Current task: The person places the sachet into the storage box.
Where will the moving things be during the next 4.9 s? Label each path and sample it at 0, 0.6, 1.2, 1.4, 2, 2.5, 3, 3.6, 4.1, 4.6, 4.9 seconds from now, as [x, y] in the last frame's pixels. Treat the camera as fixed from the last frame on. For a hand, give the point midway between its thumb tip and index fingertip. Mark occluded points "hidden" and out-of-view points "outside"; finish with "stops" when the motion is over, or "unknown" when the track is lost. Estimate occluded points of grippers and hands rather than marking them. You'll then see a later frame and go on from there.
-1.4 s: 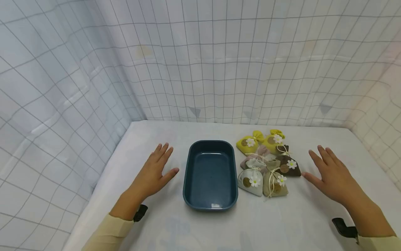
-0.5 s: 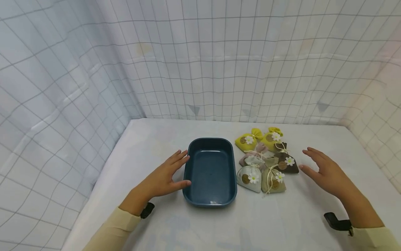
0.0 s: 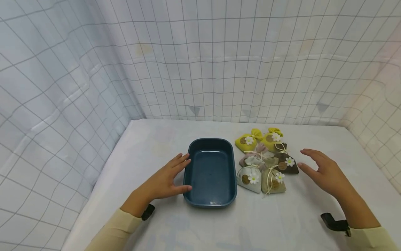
right hand: [292, 158] [291, 156] [289, 156] [287, 157] [286, 158] [279, 158] [274, 158] [270, 159] stops

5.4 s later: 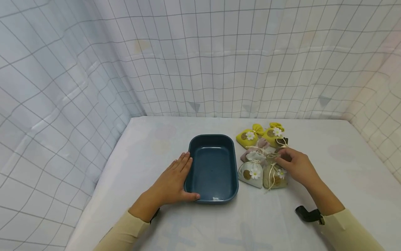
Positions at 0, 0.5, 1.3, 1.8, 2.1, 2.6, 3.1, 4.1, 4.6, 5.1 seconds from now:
khaki fabric sachet: [275, 174] [275, 174] [274, 175] [273, 174] [273, 174] [273, 171] [272, 160] [253, 144] [244, 139] [236, 137]
right hand: [270, 157] [271, 158] [270, 161] [270, 160] [271, 160] [272, 156] [272, 146] [252, 126] [243, 122] [235, 121]

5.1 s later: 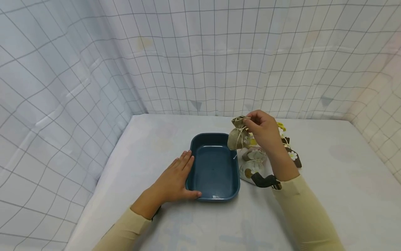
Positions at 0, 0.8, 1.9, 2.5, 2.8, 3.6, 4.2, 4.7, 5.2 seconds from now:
khaki fabric sachet: [239, 136] [232, 133] [222, 135] [220, 137] [220, 137] [212, 139] [207, 145] stops
right hand: [238, 120] [230, 118] [219, 120] [217, 123] [217, 123] [207, 125] [203, 127] [205, 126] [212, 123]

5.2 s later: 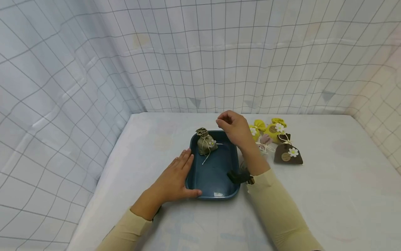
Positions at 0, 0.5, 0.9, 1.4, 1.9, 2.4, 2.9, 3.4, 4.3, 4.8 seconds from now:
light grey fabric sachet: [252, 163] [252, 163] [252, 163] [252, 163] [252, 163] [252, 163] [252, 163] [255, 171] [254, 170] [252, 165]
right hand: [211, 121] [230, 124] [251, 127] [262, 135] [260, 145] [255, 151] [254, 152] [252, 150] stops

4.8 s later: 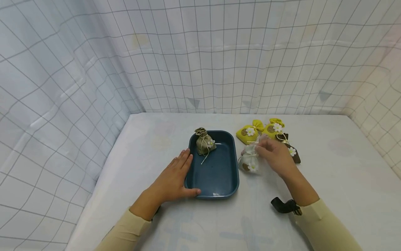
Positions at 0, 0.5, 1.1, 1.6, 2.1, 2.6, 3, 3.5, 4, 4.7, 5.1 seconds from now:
light grey fabric sachet: [251, 161] [249, 154] [246, 144] [236, 140] [226, 138] [222, 138] [220, 139] [220, 143] [221, 144] [219, 146] [220, 147]
right hand: [250, 148] [249, 139] [247, 128] [236, 123] [223, 123] [219, 121] [217, 124] [217, 128] [217, 129] [217, 129] [230, 126]

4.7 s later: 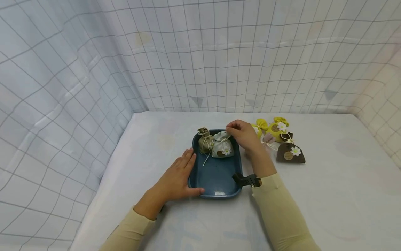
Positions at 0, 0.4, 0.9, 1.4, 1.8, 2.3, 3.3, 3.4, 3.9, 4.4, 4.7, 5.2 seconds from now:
pink fabric sachet: [266, 144] [266, 144] [266, 144] [266, 144] [266, 144] [266, 144] [263, 154] [262, 154] [261, 153] [259, 149] [259, 146] [255, 146]
right hand: [220, 128] [234, 126] [264, 129] [270, 131] [267, 134] [264, 134] [259, 134] [258, 134] [255, 134] [253, 131] [253, 129] [250, 125]

